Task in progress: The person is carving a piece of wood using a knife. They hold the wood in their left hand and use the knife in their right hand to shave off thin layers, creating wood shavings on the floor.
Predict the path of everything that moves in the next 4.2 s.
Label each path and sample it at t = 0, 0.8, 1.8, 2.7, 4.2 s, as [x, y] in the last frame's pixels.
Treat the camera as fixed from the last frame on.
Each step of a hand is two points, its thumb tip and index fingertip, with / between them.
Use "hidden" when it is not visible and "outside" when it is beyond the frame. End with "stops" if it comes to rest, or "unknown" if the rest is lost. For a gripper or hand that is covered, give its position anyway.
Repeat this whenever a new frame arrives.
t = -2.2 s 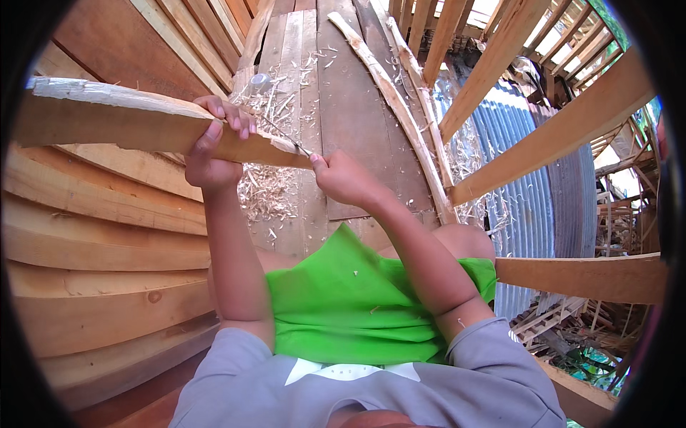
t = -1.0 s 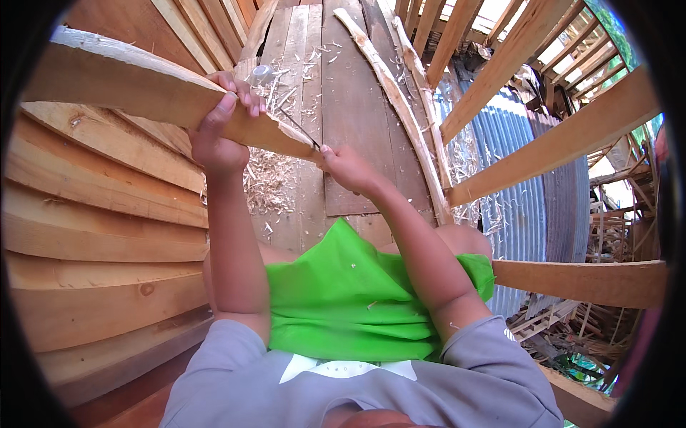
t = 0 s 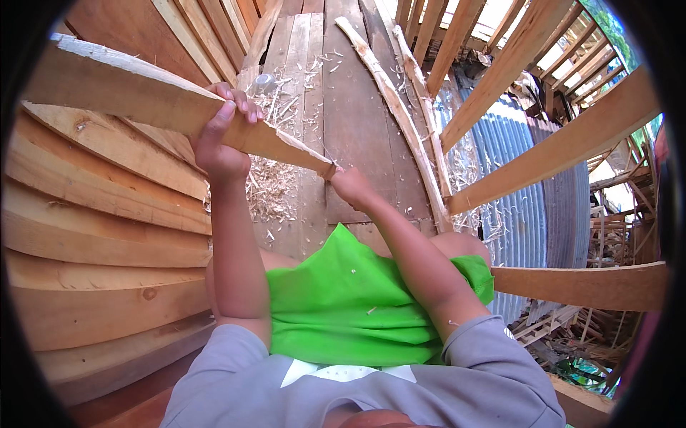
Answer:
carving knife: [333, 166] [327, 153] [311, 150] [302, 140] [313, 150]
right hand: [338, 169]/[340, 184] [335, 165]/[335, 183] [324, 162]/[324, 182] [321, 156]/[330, 181] [324, 160]/[331, 182]

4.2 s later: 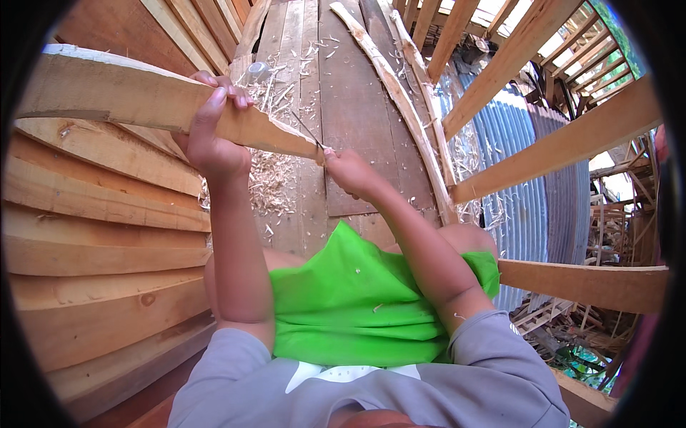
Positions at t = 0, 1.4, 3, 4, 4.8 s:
tapered wooden plank: [175, 103] [195, 105] hidden [199, 111] [214, 104]
carving knife: [315, 139] [332, 150] [336, 156] [336, 153] [344, 156]
right hand: [327, 149]/[334, 172] [340, 158]/[345, 176] [340, 158]/[347, 173] [343, 168]/[347, 178] [348, 163]/[355, 181]

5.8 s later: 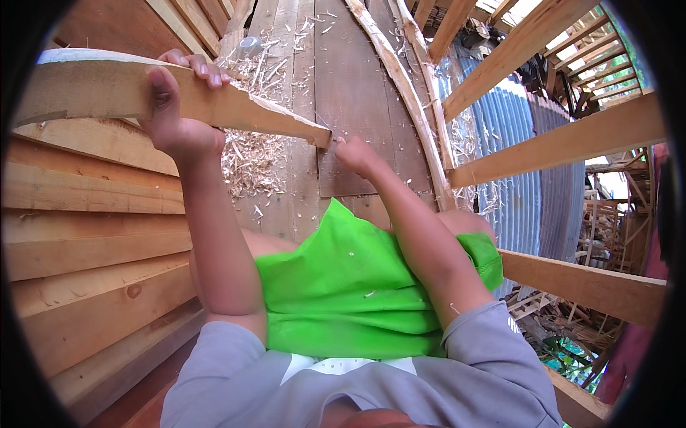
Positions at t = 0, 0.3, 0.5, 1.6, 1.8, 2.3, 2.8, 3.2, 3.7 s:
tapered wooden plank: [171, 93] [167, 90] [163, 92] [165, 92] [163, 94] [144, 114] [117, 137] [118, 135] [102, 158]
carving knife: [332, 138] [320, 124] [302, 117] [319, 132] [335, 145] [364, 135] [324, 161] [380, 151] [375, 134]
left hand: [148, 73]/[185, 62] [149, 72]/[183, 63] [148, 74]/[180, 66] [154, 68]/[178, 65] [155, 67]/[177, 64] [122, 90]/[167, 73] [99, 112]/[141, 91] [96, 110]/[140, 85] [66, 137]/[108, 108]
right hand: [332, 133]/[343, 152] [327, 131]/[336, 154] [317, 127]/[329, 153] [326, 132]/[336, 155] [340, 141]/[350, 152] [368, 150]/[372, 150] [332, 181]/[334, 181] [361, 174]/[363, 171] [354, 160]/[356, 156]

